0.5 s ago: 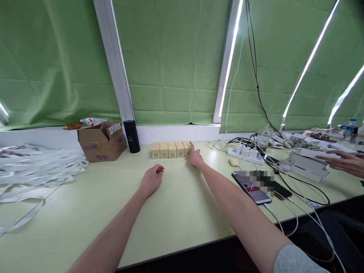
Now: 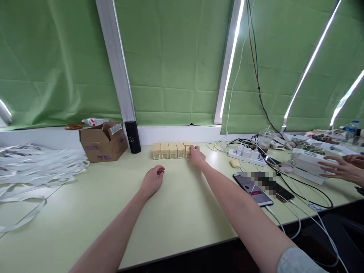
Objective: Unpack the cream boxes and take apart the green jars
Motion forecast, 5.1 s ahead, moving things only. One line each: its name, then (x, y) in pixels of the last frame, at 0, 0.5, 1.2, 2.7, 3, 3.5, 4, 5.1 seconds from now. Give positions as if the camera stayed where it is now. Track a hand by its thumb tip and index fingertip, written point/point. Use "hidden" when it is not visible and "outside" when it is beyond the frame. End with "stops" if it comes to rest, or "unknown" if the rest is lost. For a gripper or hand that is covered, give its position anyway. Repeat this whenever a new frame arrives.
small tan cream carton: (189, 152) (189, 157) (172, 175) (173, 173) (169, 164) (172, 167) (173, 168) (176, 172)
right hand: (190, 156)/(190, 149) (191, 159)/(194, 153) (176, 185)/(178, 165) (187, 174)/(186, 169) (185, 169)/(184, 163) (179, 173)/(179, 161) stops

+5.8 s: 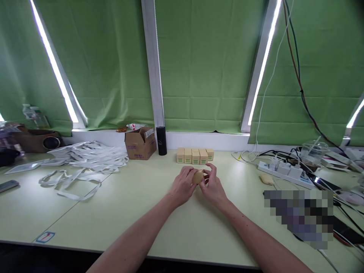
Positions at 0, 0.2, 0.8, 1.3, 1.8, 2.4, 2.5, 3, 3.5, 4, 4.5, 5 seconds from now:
small tan cream carton: (198, 177) (197, 175) (200, 175) (197, 171) (199, 174) (196, 171) (196, 170) (189, 166) (190, 164) (195, 166) (198, 168) (202, 166)
green jar body: hidden hidden hidden (198, 173) (200, 172) (202, 172) (204, 170) (209, 174) (207, 178) hidden hidden hidden
clear plastic jar cover: hidden hidden hidden hidden hidden (206, 170) (208, 169) (209, 177) (206, 181) hidden hidden hidden
left hand: (194, 182)/(199, 172) (192, 182)/(195, 171) (194, 180)/(200, 170) (194, 179)/(197, 163) (194, 180)/(201, 166) (192, 177)/(200, 164) (192, 176)/(199, 164) (188, 169)/(184, 157) (184, 164)/(185, 163) (187, 166)/(191, 164) (190, 166)/(192, 164) (193, 171)/(193, 163)
right hand: (204, 180)/(206, 166) (208, 176)/(210, 164) (215, 175)/(208, 165) (208, 174)/(203, 169) (204, 175)/(202, 176) (207, 168)/(209, 173) (209, 167)/(211, 172) (213, 168)/(214, 172) (210, 172)/(209, 173) (199, 172)/(198, 169) (205, 171)/(203, 169) (205, 170)/(203, 169)

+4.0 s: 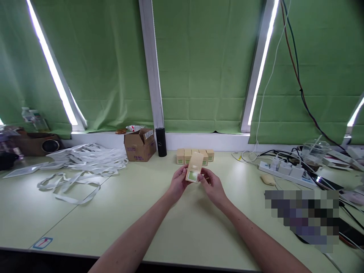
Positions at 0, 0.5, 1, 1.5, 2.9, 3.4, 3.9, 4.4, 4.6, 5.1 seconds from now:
small tan cream carton: (195, 168) (198, 170) (202, 167) (201, 166) (202, 168) (201, 170) (204, 170) (197, 172) (191, 164) (189, 164)
left hand: (187, 168)/(191, 165) (190, 168)/(192, 166) (193, 172)/(193, 165) (197, 177)/(195, 166) (195, 175)/(196, 167) (200, 183)/(195, 165) (191, 171)/(192, 166) (195, 172)/(192, 174) (186, 169)/(185, 167) (181, 168)/(182, 166)
right hand: (199, 174)/(198, 171) (205, 172)/(203, 170) (205, 172)/(203, 170) (204, 171)/(204, 170) (206, 169)/(204, 172) (205, 170)/(199, 171) (205, 171)/(203, 170) (199, 176)/(199, 173) (198, 178)/(201, 172) (192, 190)/(193, 186)

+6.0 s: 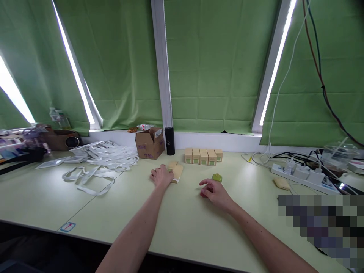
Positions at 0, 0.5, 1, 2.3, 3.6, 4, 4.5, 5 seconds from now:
green jar body: (217, 178) (217, 178) (217, 178) (207, 175) (205, 176) (196, 170) (193, 169) (193, 169)
clear plastic jar cover: hidden hidden (216, 182) (208, 178) (209, 178) (211, 175) (229, 171) (233, 175)
left hand: (171, 171)/(165, 169) (169, 165)/(165, 166) (185, 169)/(188, 165) (206, 180)/(207, 168) (202, 171)/(203, 173) (196, 165)/(194, 170) (192, 164)/(191, 170) (192, 165)/(192, 171)
right hand: (201, 191)/(200, 187) (205, 182)/(205, 182) (218, 185)/(219, 171) (207, 180)/(211, 169) (205, 182)/(207, 171) (208, 179)/(210, 168) (227, 176)/(227, 166) (235, 179)/(232, 170)

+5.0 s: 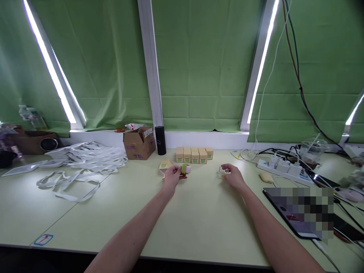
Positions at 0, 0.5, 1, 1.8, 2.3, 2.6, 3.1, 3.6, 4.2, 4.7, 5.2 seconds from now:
green jar body: (184, 169) (184, 169) (191, 175) (193, 176) (198, 175) (200, 177) (196, 171) (195, 175) stops
white inner jar cup: (188, 169) (189, 169) (195, 175) (198, 177) (202, 176) (200, 176) stops
left hand: (183, 165)/(182, 170) (183, 165)/(183, 170) (191, 175)/(189, 178) (192, 172)/(192, 172) (190, 175)/(192, 168) (194, 183)/(199, 171) (196, 171)/(196, 177) (193, 169)/(194, 179) (198, 176)/(198, 170) (196, 178)/(199, 174) (196, 176)/(201, 176)
right hand: (225, 176)/(221, 168) (226, 175)/(221, 161) (199, 182)/(193, 170) (198, 182)/(196, 174) (202, 171)/(200, 172) (202, 169)/(201, 174) (202, 175)/(203, 171) (200, 178)/(198, 173) stops

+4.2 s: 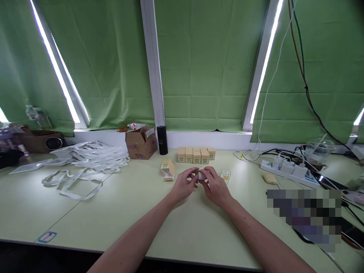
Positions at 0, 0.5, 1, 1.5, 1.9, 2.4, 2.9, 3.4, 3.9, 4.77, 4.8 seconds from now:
left hand: (199, 177)/(200, 170) (198, 178)/(201, 174) (198, 177)/(202, 176) (196, 176)/(200, 178) (198, 177)/(198, 172) (199, 180)/(196, 170) (197, 181)/(195, 174) (197, 177)/(200, 169) (197, 177)/(200, 171) (197, 176)/(203, 174) (197, 176)/(203, 174)

